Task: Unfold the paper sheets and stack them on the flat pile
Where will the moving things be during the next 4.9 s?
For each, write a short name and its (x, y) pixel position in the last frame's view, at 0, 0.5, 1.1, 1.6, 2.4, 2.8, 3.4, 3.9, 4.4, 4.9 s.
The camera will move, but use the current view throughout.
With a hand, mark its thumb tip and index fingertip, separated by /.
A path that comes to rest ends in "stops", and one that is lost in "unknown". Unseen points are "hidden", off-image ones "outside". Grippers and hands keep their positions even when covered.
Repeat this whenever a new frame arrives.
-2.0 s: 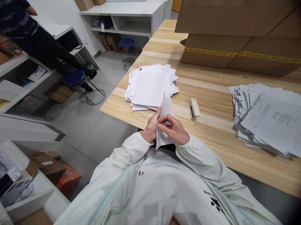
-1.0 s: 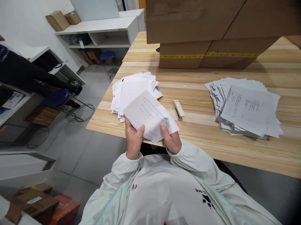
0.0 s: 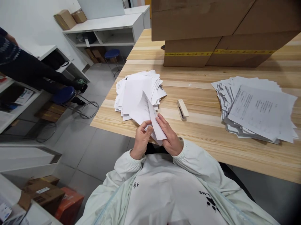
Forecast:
printed white paper sheets: (150, 117) (149, 116) (149, 116) (150, 117) (152, 119) (157, 119) (158, 129) (168, 124) (165, 118) (168, 118)
left hand: (152, 126)/(154, 121) (153, 125)/(155, 120) (156, 125)/(155, 119) (151, 124)/(152, 125) (153, 134)/(155, 136) (155, 136)/(158, 138) (141, 121)/(135, 112) (148, 123)/(151, 119) (148, 120)/(152, 120) (159, 117)/(155, 111)
right hand: (159, 133)/(156, 117) (160, 132)/(157, 117) (160, 132)/(157, 116) (159, 136)/(161, 116) (164, 128)/(166, 112) (160, 121)/(164, 109) (167, 118)/(163, 118) (176, 114)/(175, 114) (174, 118)/(176, 108) (173, 118)/(175, 112)

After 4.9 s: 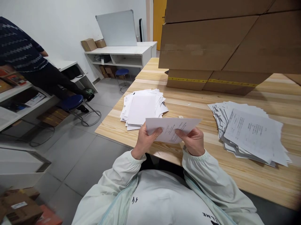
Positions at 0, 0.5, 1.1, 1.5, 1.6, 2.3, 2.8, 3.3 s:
printed white paper sheets: (171, 129) (183, 133) (200, 158) (203, 157) (204, 160) (211, 161) (281, 109) (244, 121)
left hand: (163, 128)/(159, 123) (166, 135)/(155, 119) (188, 153)/(193, 147) (186, 148)/(192, 143) (187, 148)/(192, 143) (191, 155)/(200, 155) (173, 129)/(177, 126) (149, 124)/(149, 120)
right hand: (175, 130)/(177, 126) (190, 134)/(190, 128) (210, 147)/(212, 137) (197, 114)/(192, 111) (185, 112)/(180, 109) (223, 148)/(222, 135) (276, 124)/(279, 122) (193, 133)/(192, 127)

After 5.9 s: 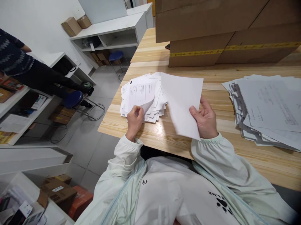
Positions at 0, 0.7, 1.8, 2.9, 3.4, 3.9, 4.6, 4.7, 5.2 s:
white printed form sheet: (142, 95) (159, 116) (209, 91) (192, 114) (180, 122) (186, 125) (217, 150) (217, 148) (222, 160)
blank white paper sheet: (182, 103) (176, 123) (155, 121) hidden hidden hidden hidden hidden hidden
left hand: (141, 109)/(142, 111) (171, 138)/(173, 140) (138, 121)/(143, 115) (160, 130)/(163, 122) (165, 127)/(164, 120) (169, 132)/(169, 125) (209, 154)/(208, 142) (204, 150)/(204, 137) (204, 150)/(204, 137)
right hand: (190, 107)/(195, 93) (174, 114)/(169, 118) (201, 103)/(192, 105) (188, 119)/(190, 114) (186, 123)/(186, 116) (197, 126)/(194, 121) (226, 141)/(221, 131) (230, 142)/(230, 127) (177, 102)/(173, 99)

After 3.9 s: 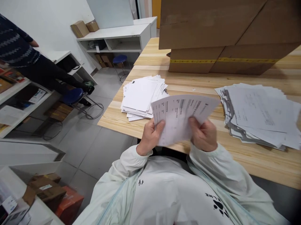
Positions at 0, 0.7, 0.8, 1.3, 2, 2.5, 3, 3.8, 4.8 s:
white printed form sheet: (182, 117) (208, 144) (209, 143) (213, 152) (232, 156) (242, 129) (252, 103) stops
plain white paper sheet: (140, 94) (140, 94) (140, 94) (140, 94) (140, 94) (140, 94) (140, 94) (137, 91) (182, 111)
left hand: (167, 122)/(167, 117) (201, 145)/(201, 136) (197, 143)/(198, 133) (197, 143)/(198, 133) (217, 156)/(229, 148) (186, 117)/(196, 113) (144, 113)/(144, 106) (130, 101)/(130, 103) (140, 115)/(137, 111)
right hand: (191, 118)/(189, 115) (217, 136)/(212, 128) (220, 137)/(220, 125) (175, 101)/(172, 98) (282, 129)/(263, 116) unknown

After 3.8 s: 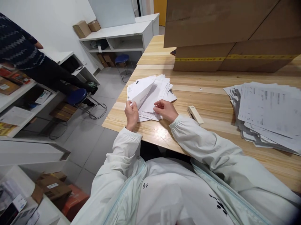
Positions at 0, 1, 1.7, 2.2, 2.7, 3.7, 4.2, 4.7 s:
plain white paper sheet: (141, 92) (189, 113) (207, 113) (197, 115) (180, 123) (227, 115) (228, 153) (232, 148)
plain white paper sheet: (154, 99) (154, 99) (161, 117) (161, 121) (156, 121) hidden hidden hidden
left hand: (134, 102)/(134, 104) (146, 118)/(142, 114) (154, 114)/(156, 108) (152, 112)/(159, 109) (161, 113)/(167, 114) (195, 122)/(184, 105) (208, 153)/(202, 132) (207, 151)/(211, 141)
right hand: (154, 109)/(154, 106) (186, 123)/(186, 121) (209, 119)/(202, 123) (206, 118)/(202, 118) (192, 124)/(197, 135) (225, 119)/(222, 117) (236, 144)/(232, 140) (243, 117)/(241, 109)

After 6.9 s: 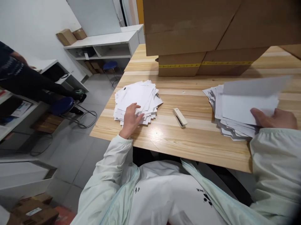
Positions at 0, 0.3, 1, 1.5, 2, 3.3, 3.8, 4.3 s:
plain white paper sheet: (251, 100) (240, 107) stops
white sheet with faint lines: (138, 97) (138, 97) (133, 97) (134, 98) (135, 98) (186, 129) (240, 119) hidden
left hand: (143, 115)/(142, 110) (140, 116)/(139, 110) (127, 110)/(127, 102) (139, 116)/(137, 109) (135, 113)/(137, 110) (146, 123)/(151, 119) (139, 120)/(146, 117) (139, 120)/(146, 117)

